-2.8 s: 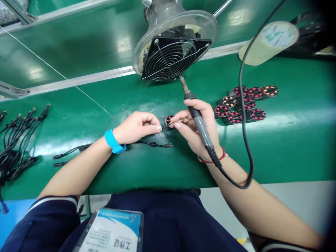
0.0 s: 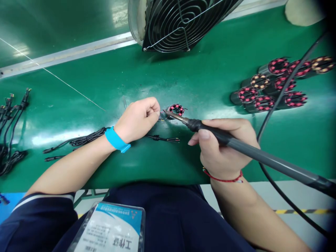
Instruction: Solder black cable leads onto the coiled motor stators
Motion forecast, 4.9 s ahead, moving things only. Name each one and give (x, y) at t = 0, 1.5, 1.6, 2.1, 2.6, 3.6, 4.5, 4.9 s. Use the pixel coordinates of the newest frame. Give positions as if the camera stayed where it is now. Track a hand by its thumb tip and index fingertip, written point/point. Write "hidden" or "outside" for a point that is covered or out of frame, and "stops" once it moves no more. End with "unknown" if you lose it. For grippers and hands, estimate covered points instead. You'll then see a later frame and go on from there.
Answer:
soldering iron: (242, 146) (228, 138) (221, 128) (185, 114) (185, 111) (191, 118) (186, 114) (245, 136)
thin silver solder wire: (63, 81) (59, 76) (56, 73) (45, 65) (37, 53) (50, 50) (53, 54) (54, 55)
right hand: (194, 131)/(201, 125) (193, 120)/(194, 98) (186, 113)/(182, 95) (169, 112)/(165, 91) (169, 110)/(166, 90) (166, 115)/(168, 91) (169, 111)/(167, 88) (196, 112)/(197, 97)

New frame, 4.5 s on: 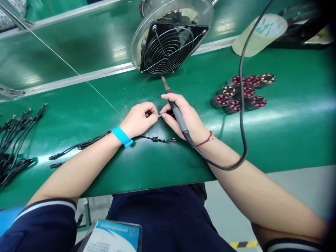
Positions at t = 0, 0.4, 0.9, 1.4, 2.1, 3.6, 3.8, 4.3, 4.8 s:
soldering iron: (178, 116) (221, 123) (231, 142) (228, 143) (209, 131) (184, 115) (185, 115) (194, 119) (184, 119)
thin silver solder wire: (79, 74) (80, 75) (86, 78) (92, 83) (88, 81) (82, 70) (84, 69) (87, 74) (87, 78)
right hand: (165, 115)/(161, 97) (184, 111)/(183, 100) (185, 132)/(193, 124) (183, 133)/(190, 124) (174, 118)/(167, 108) (166, 117)/(165, 98) (166, 117)/(165, 98) (173, 117)/(167, 102) (167, 118)/(163, 106)

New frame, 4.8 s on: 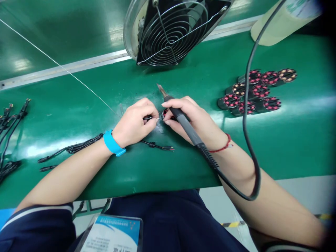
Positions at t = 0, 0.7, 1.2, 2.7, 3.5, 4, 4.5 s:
soldering iron: (185, 125) (229, 146) (238, 156) (239, 156) (231, 148) (197, 125) (182, 125)
thin silver solder wire: (69, 73) (73, 74) (80, 79) (81, 82) (86, 86) (84, 84) (76, 78)
right hand: (166, 120)/(161, 108) (192, 131)/(197, 116) (189, 142)/(196, 133) (191, 141)/(194, 129) (190, 132)/(191, 118) (170, 116)/(165, 103) (166, 118)/(160, 103)

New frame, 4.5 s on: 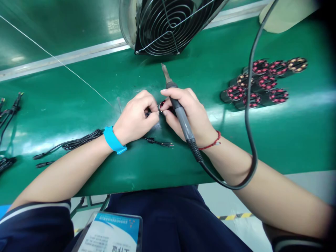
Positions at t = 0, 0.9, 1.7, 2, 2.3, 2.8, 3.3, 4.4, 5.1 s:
soldering iron: (183, 119) (182, 114) (193, 113) (180, 117) (191, 111) (202, 112) (184, 126) (192, 118) (177, 128)
stator with red coils: (164, 107) (167, 109) (168, 112) (168, 111) (180, 107) (157, 84) stops
stator with red coils: (233, 94) (233, 94) (233, 94) (233, 94) (233, 94) (233, 94) (233, 94) (233, 94) (160, 125)
bundled black cable: (80, 141) (74, 143) (70, 145) (86, 135) (91, 134) (67, 89) stops
thin silver solder wire: (67, 67) (49, 75) (30, 47) outside outside outside (32, 62) (46, 68) (47, 65)
left hand: (152, 113)/(153, 116) (159, 109)/(153, 113) (150, 92)/(153, 103) (103, 68)/(117, 88) (78, 143)/(80, 134) (103, 110)/(102, 98) (154, 117)/(154, 117) (147, 113)/(146, 115) (147, 118)/(148, 123)
right hand: (166, 112)/(159, 95) (166, 115)/(161, 91) (172, 108)/(174, 88) (162, 118)/(163, 99) (170, 112)/(177, 91) (177, 108)/(186, 87) (163, 121)/(161, 106) (177, 123)/(173, 99) (165, 132)/(157, 112)

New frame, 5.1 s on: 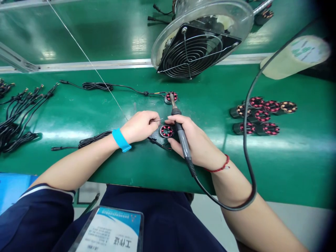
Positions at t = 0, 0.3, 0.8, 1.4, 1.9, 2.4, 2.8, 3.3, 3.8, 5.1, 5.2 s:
soldering iron: (182, 137) (179, 139) (185, 136) (185, 135) (196, 131) (202, 137) (206, 135) (208, 135) (208, 140) (229, 164) (225, 170)
stator with red coils: (166, 132) (168, 131) (170, 129) (171, 127) (176, 126) stops
thin silver solder wire: (93, 67) (91, 72) (89, 69) (90, 71) (111, 63) (102, 67) (96, 67) (98, 72) (96, 71) (95, 79) (96, 80)
left hand: (157, 123)/(156, 128) (162, 127)/(159, 132) (163, 128)/(158, 132) (166, 130)/(160, 136) (157, 143)/(158, 142) (161, 133)/(158, 134) (165, 131)/(160, 131) (168, 125)/(164, 130) (173, 132)/(169, 136) (158, 126)/(158, 129) (157, 125)/(158, 129)
right hand: (170, 138)/(167, 120) (170, 139)/(163, 121) (171, 134)/(169, 117) (170, 134)/(169, 116) (182, 130)/(180, 113) (174, 129)/(182, 113) (174, 127)/(186, 110) (173, 130)/(187, 109) (173, 133)/(188, 115) (193, 146)/(203, 137) (186, 150)/(197, 143)

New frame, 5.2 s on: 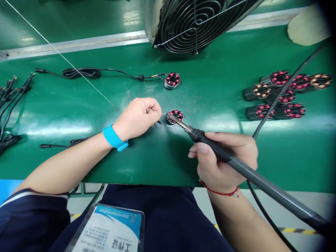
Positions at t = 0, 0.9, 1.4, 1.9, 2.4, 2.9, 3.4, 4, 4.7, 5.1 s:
soldering iron: (242, 168) (236, 155) (196, 120) (189, 124) (185, 131) (188, 129) (200, 125) (198, 126) (190, 124) (254, 144)
thin silver solder wire: (69, 62) (78, 69) (74, 64) (74, 61) (75, 60) (76, 59) (88, 56) (83, 59) (85, 60) (82, 61)
left hand: (155, 116)/(156, 121) (157, 115)/(157, 118) (156, 115)/(158, 117) (156, 113)/(157, 116) (156, 111)/(155, 113) (158, 112)/(156, 113) (161, 116)/(163, 121) (159, 117)/(160, 122) (156, 116)/(157, 121) (155, 117)/(157, 121)
right hand: (191, 144)/(204, 135) (192, 138)/(205, 120) (172, 114)/(172, 91) (171, 115)/(169, 94) (166, 121)/(164, 103) (169, 121)/(169, 101) (170, 120)/(180, 95) (169, 119)/(177, 97) (168, 117)/(168, 97) (197, 125)/(201, 106)

